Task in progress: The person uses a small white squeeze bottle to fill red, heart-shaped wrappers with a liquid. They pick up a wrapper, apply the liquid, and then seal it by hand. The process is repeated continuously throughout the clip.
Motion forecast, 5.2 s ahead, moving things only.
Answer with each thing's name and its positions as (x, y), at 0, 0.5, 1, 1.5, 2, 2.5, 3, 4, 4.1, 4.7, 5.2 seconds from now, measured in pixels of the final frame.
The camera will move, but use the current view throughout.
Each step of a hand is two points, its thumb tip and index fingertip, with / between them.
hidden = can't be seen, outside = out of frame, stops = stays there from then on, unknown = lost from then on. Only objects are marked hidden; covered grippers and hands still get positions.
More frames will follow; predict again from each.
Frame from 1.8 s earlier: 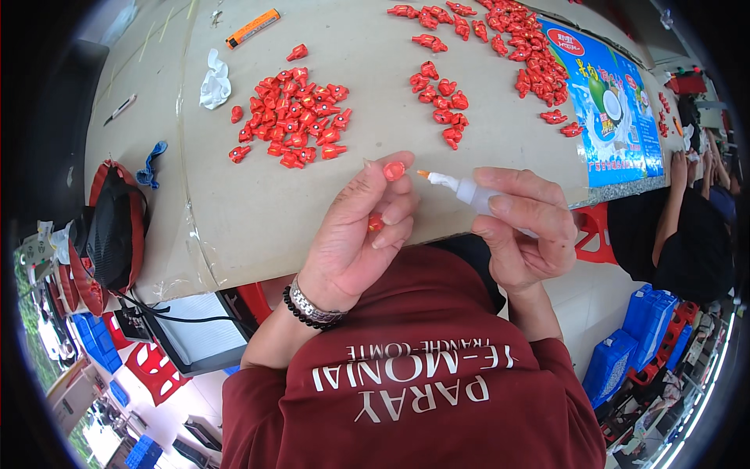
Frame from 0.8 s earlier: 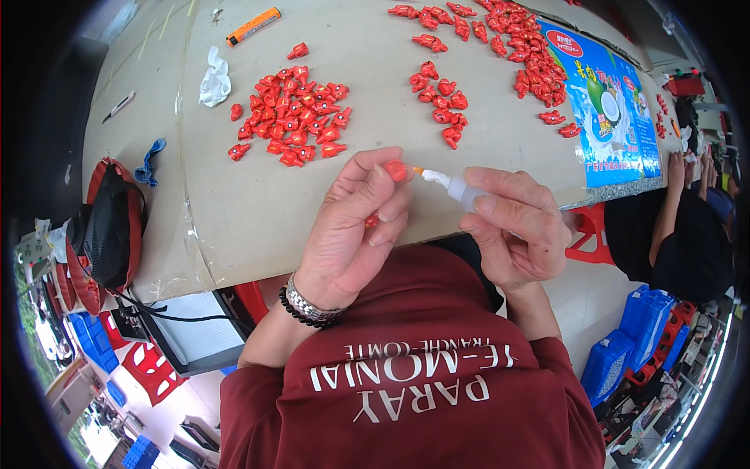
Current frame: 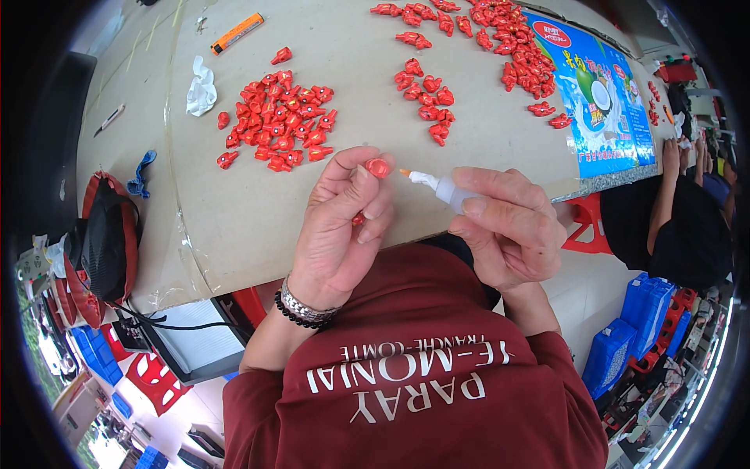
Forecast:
small white squeeze bottle: (459, 197) (454, 198) (530, 136) (472, 143) (483, 146) (462, 163) (451, 170) (435, 168) (435, 168) (454, 166) (447, 164)
red pointed plastic piece: (379, 168) (376, 170) (360, 168) (359, 181) (371, 180) (378, 179) (382, 182) (377, 178) (376, 178) (384, 171) (382, 165)
red pointed plastic piece: (357, 218) (356, 220) (346, 220) (345, 235) hidden hidden hidden hidden hidden hidden hidden
red rounded plastic piece: (439, 134) (439, 134) (439, 134) (439, 133) (435, 140) (401, 175) (398, 181) hidden hidden (397, 161) (396, 161)
left hand: (361, 167)/(370, 151) (360, 173)/(368, 153) (343, 169)/(359, 150) (335, 182)/(361, 168) (355, 181)/(370, 168) (367, 184)/(373, 171) (377, 190)/(373, 177) (379, 186)/(374, 187) (378, 185)/(373, 185) (364, 162)/(380, 173) (372, 168)/(379, 164)
right hand: (443, 216)/(473, 203) (439, 218)/(467, 205) (500, 151)/(532, 115) (453, 142)/(454, 126) (437, 142)/(439, 127) (407, 173)/(414, 169) (403, 175)/(410, 179) (394, 171)/(407, 176) (394, 170)/(406, 175) (402, 171)/(405, 155) (395, 170)/(400, 158)

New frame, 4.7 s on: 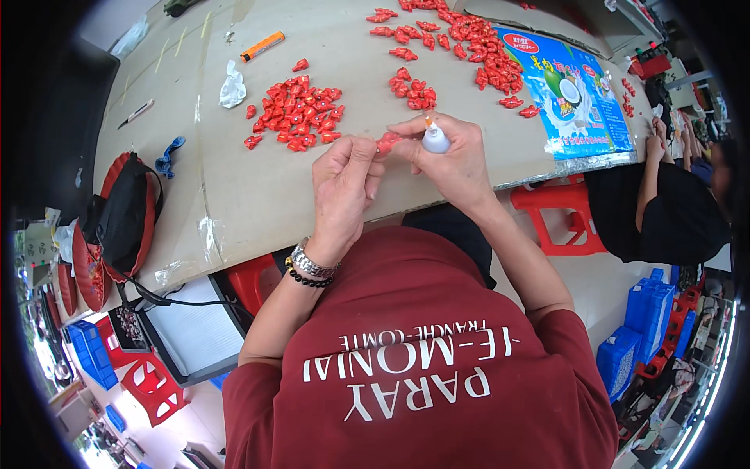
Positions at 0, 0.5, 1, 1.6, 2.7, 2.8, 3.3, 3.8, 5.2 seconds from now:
small white squeeze bottle: (436, 140) (432, 143) (428, 155) (426, 158) (426, 159) (426, 158) (509, 120) (507, 120) (450, 123)
red pointed plastic piece: (382, 147) (379, 141) (381, 144) (380, 146) (381, 146) (381, 146) (469, 98) stops
red pointed plastic piece: hidden hidden hidden hidden hidden hidden (366, 153) (384, 126) (380, 132)
red rounded plastic piece: (391, 140) (389, 135) (390, 140) (389, 142) (390, 143) (390, 143) (481, 99) (473, 91) (473, 91)
left hand: (366, 137)/(378, 150) (372, 147)/(378, 146) (372, 154)/(377, 152) (371, 156)/(377, 151) (372, 155)/(376, 152) (373, 154)/(378, 150) (358, 123)/(374, 117) (373, 130)/(386, 115) (367, 129)/(384, 120)
right hand: (396, 145)/(398, 133) (391, 150)/(395, 141) (390, 158)/(394, 144) (389, 161)/(394, 145) (388, 161)/(400, 150) (388, 159)/(397, 148) (486, 111)/(487, 101) (479, 119)/(481, 92) (448, 135)/(461, 114)

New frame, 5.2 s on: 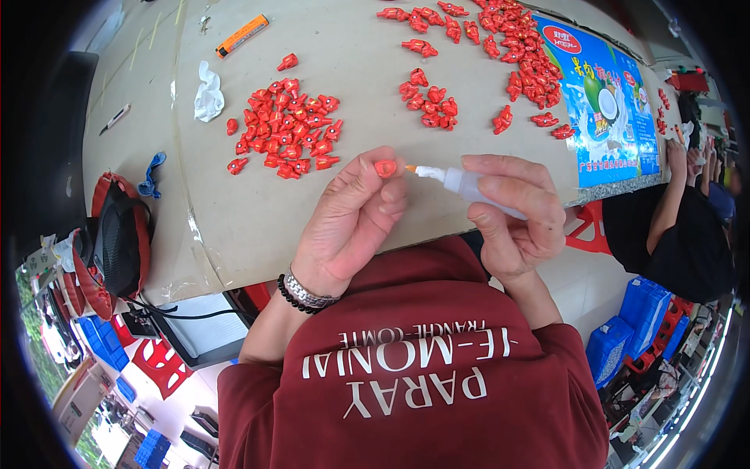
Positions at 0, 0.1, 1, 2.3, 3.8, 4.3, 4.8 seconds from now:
small white squeeze bottle: (473, 188) (467, 189) (458, 192) (464, 197) (459, 205) (469, 198) (473, 189)
left hand: (369, 165)/(391, 150) (367, 165)/(391, 153) (368, 167)/(394, 158) (375, 179)/(374, 159) (370, 179)/(379, 157) (363, 170)/(391, 157) (347, 159)/(391, 174)
right hand: (468, 201)/(490, 180) (460, 203)/(479, 186) (447, 211)/(467, 196) (458, 214)/(479, 201) (451, 231)/(472, 208) (466, 212)/(495, 189) (462, 203)/(497, 180)

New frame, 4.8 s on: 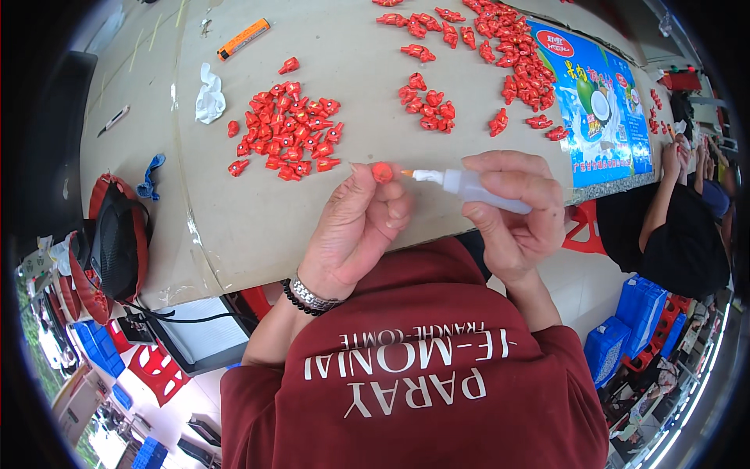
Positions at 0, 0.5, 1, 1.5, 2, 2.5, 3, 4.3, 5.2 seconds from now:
small white squeeze bottle: (473, 188) (457, 192) (542, 141) (471, 136) (495, 157) (468, 187) (471, 186) (443, 204) (459, 196)
red pointed plastic piece: (382, 172) (384, 178) (375, 175) (375, 174) (379, 170) (384, 180) (391, 187) (393, 206) (401, 198)
red rounded plastic piece: (445, 124) (445, 124) (445, 124) (446, 124) (448, 139) (401, 176) (405, 185) (405, 202) (411, 192)
left hand: (349, 160)/(392, 175) (352, 164)/(390, 186) (345, 166)/(387, 175) (346, 172)/(383, 166) (360, 176)/(380, 163) (389, 194)/(377, 169) (395, 199)/(386, 180) (401, 211)/(387, 210) (411, 208)/(397, 195)
right hand: (463, 201)/(496, 178) (448, 203)/(469, 187) (520, 153)/(532, 105) (456, 135)/(462, 121) (450, 150)/(454, 136) (412, 184)/(419, 167) (415, 192)/(420, 175) (407, 208)/(412, 200) (412, 201)/(420, 190)

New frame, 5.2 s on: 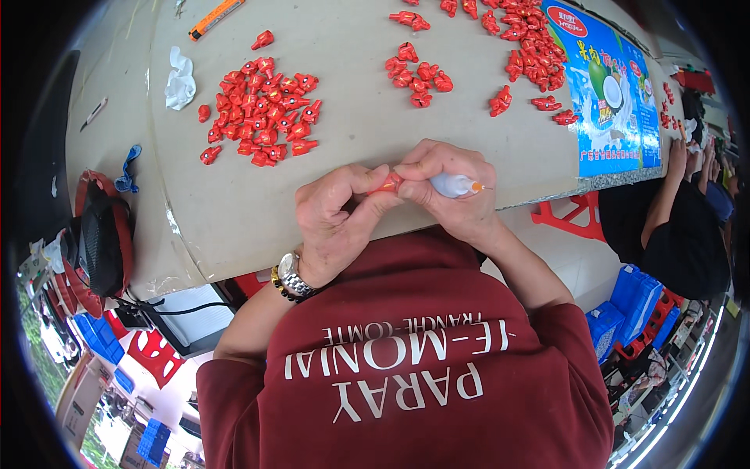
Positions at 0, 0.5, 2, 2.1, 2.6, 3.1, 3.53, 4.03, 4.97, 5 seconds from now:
small white squeeze bottle: (451, 184) (469, 197) (450, 212) (451, 208) (458, 186) (455, 187) (451, 190) (451, 189) (473, 205) (473, 205)
red rounded plastic piece: (396, 179) (405, 178) (407, 187) (406, 183) (406, 171) (406, 172) (405, 174) (404, 176) (414, 182) (415, 183)
left hand: (397, 195)/(382, 180) (384, 189)/(376, 162) (387, 186)/(388, 188) (387, 184)/(388, 185) (390, 178)/(393, 176) (392, 177)/(394, 179) unknown
right hand: (397, 188)/(406, 176) (410, 191)/(416, 171) (401, 204)/(414, 182) (402, 200)/(417, 185) (411, 180)/(417, 166) (406, 184)/(414, 167) (404, 186)/(414, 170) (403, 189)/(413, 172) (419, 197)/(431, 172) (418, 197)/(430, 173)

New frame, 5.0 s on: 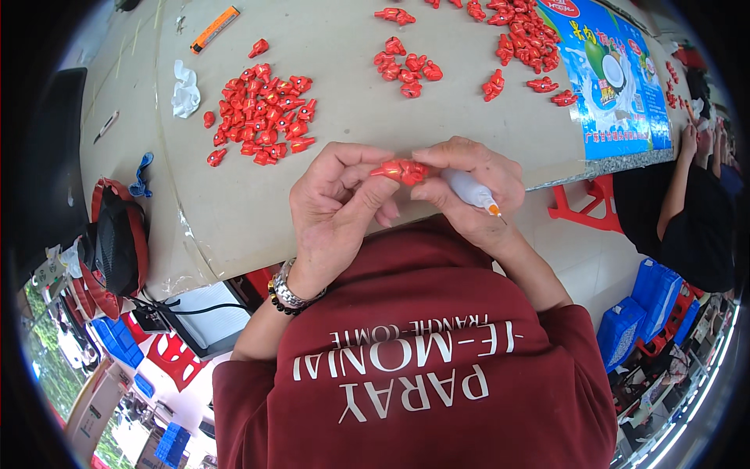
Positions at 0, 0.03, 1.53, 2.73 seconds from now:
small white squeeze bottle: (469, 189) (469, 189) (465, 199) (581, 135)
red pointed plastic piece: (388, 171) (388, 172) (401, 180) (541, 105)
red rounded plastic piece: (414, 172) (414, 173) (412, 182) (533, 94)
left hand: (387, 177)/(386, 154) (388, 178)/(386, 154) (393, 177)/(395, 167) (328, 146)/(275, 108)
right hand: (414, 184)/(422, 158) (413, 184)/(422, 158) (407, 192)/(420, 170) (551, 117)/(561, 101)

